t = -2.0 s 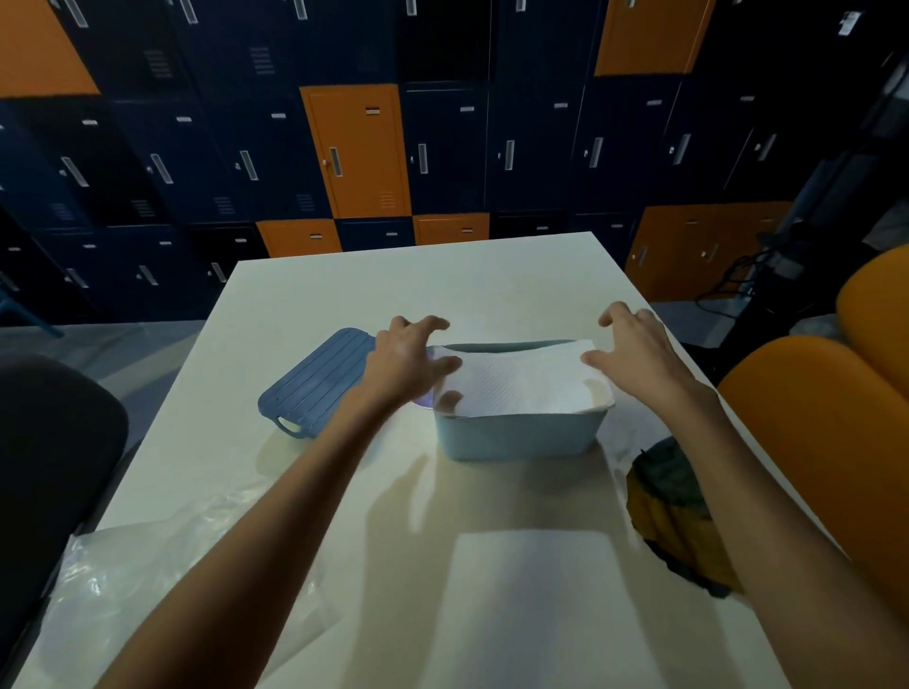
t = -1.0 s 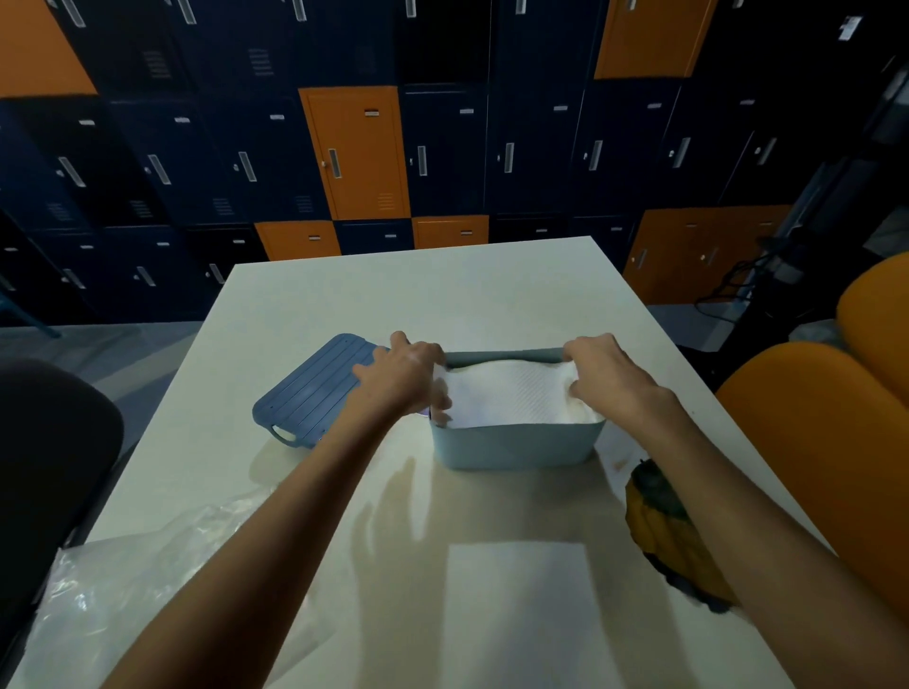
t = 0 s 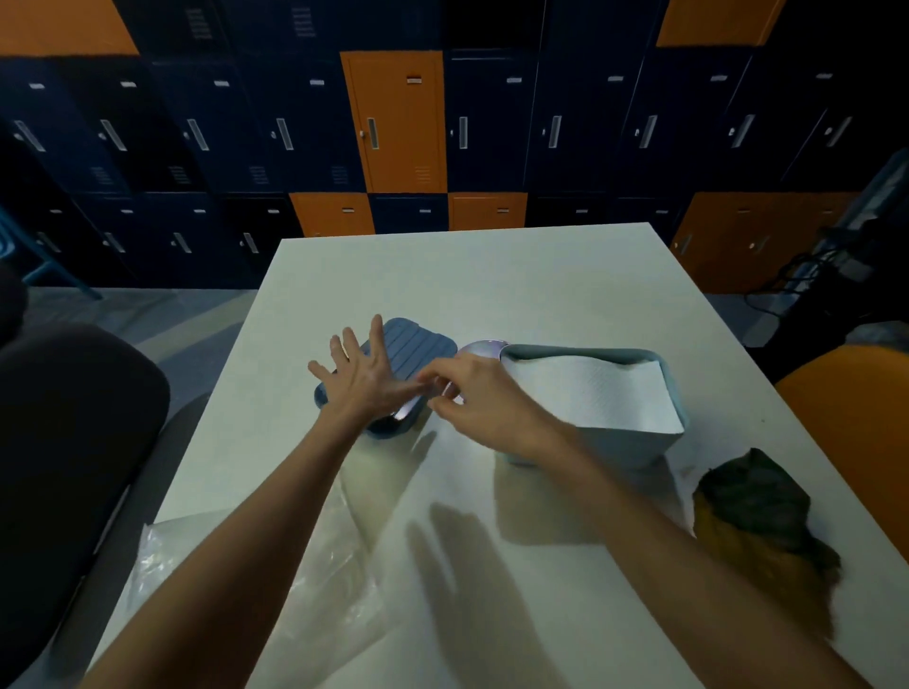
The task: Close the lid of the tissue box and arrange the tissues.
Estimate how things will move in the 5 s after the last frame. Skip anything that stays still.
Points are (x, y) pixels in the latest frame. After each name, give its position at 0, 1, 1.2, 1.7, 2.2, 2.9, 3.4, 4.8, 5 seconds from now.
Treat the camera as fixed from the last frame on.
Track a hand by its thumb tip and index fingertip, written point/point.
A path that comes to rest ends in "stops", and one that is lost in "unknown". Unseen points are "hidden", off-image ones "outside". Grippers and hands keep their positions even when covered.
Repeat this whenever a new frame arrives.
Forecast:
light blue tissue box: (594, 415) (594, 415) (594, 415) (594, 415) (577, 435) (576, 439) (575, 437) (531, 371) (516, 384)
dark blue ribbed lid: (398, 369) (459, 354) (512, 353) (537, 388) (595, 393) (591, 398) (586, 393) (564, 421) (548, 437)
stack of white tissues: (594, 393) (594, 393) (594, 393) (594, 393) hidden hidden hidden (500, 335) (487, 355)
left hand: (438, 378)/(377, 315) (474, 421)/(439, 290) (540, 403)/(521, 266) (547, 436)/(579, 324) (611, 440)/(659, 331) (599, 452)/(650, 348) (580, 338)/(541, 291) (487, 429)/(455, 381) (474, 447)/(440, 396)
right hand: (435, 397)/(416, 381) (478, 300)/(485, 297) (539, 297)/(539, 295) (678, 362)/(663, 363) (681, 378)/(656, 374) (686, 390)/(659, 377) (672, 359)/(654, 374) (599, 402)/(613, 350) (591, 420)/(600, 379)

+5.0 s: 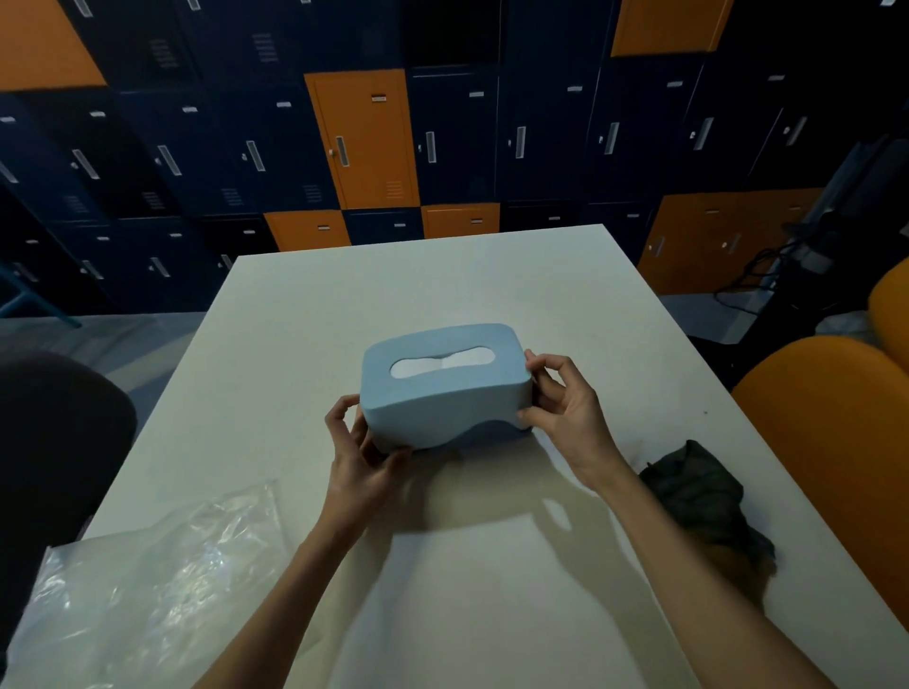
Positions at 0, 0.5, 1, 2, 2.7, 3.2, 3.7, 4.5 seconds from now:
light blue tissue box: (446, 386) (442, 398) (446, 410) (453, 408) stops
stack of white tissues: (443, 362) (445, 376) (444, 379) (454, 390) (464, 397) (472, 396) (477, 389) (467, 380)
left hand: (406, 453)/(367, 403) (359, 451)/(357, 400) (415, 347)/(412, 335) (419, 352)/(417, 341) (422, 350)/(425, 342) (460, 380)/(450, 378) (469, 369)/(455, 376) (479, 370)/(454, 346)
right hand: (523, 420)/(527, 377) (532, 401)/(528, 387) (473, 377)/(436, 376) (463, 377)/(467, 381) (470, 385)/(475, 390) (474, 372)/(473, 373) (472, 372)/(484, 366) (476, 342)/(496, 368)

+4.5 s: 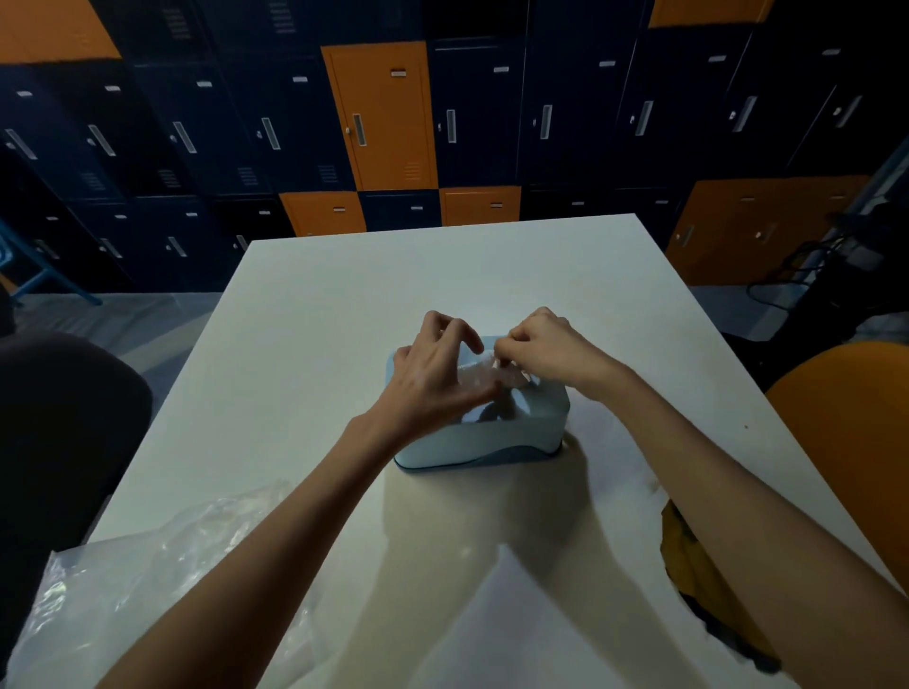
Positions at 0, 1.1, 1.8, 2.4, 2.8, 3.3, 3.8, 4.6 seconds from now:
stack of white tissues: (486, 376) (452, 376) (460, 367) (470, 374) (483, 368) (469, 372) (464, 371) (486, 368)
left hand: (505, 378)/(478, 350) (445, 366)/(439, 359) (434, 358)/(444, 357) (425, 372)/(433, 391) (449, 355)/(449, 363) (464, 373)/(438, 364) (436, 356)/(422, 362) (452, 348)/(443, 368)
right hand: (501, 346)/(522, 374) (469, 363)/(477, 362) (454, 359)/(461, 356) (491, 356)/(481, 369) (518, 340)/(509, 341) (465, 347)/(472, 359) (477, 345)/(482, 356) (534, 359)/(516, 347)

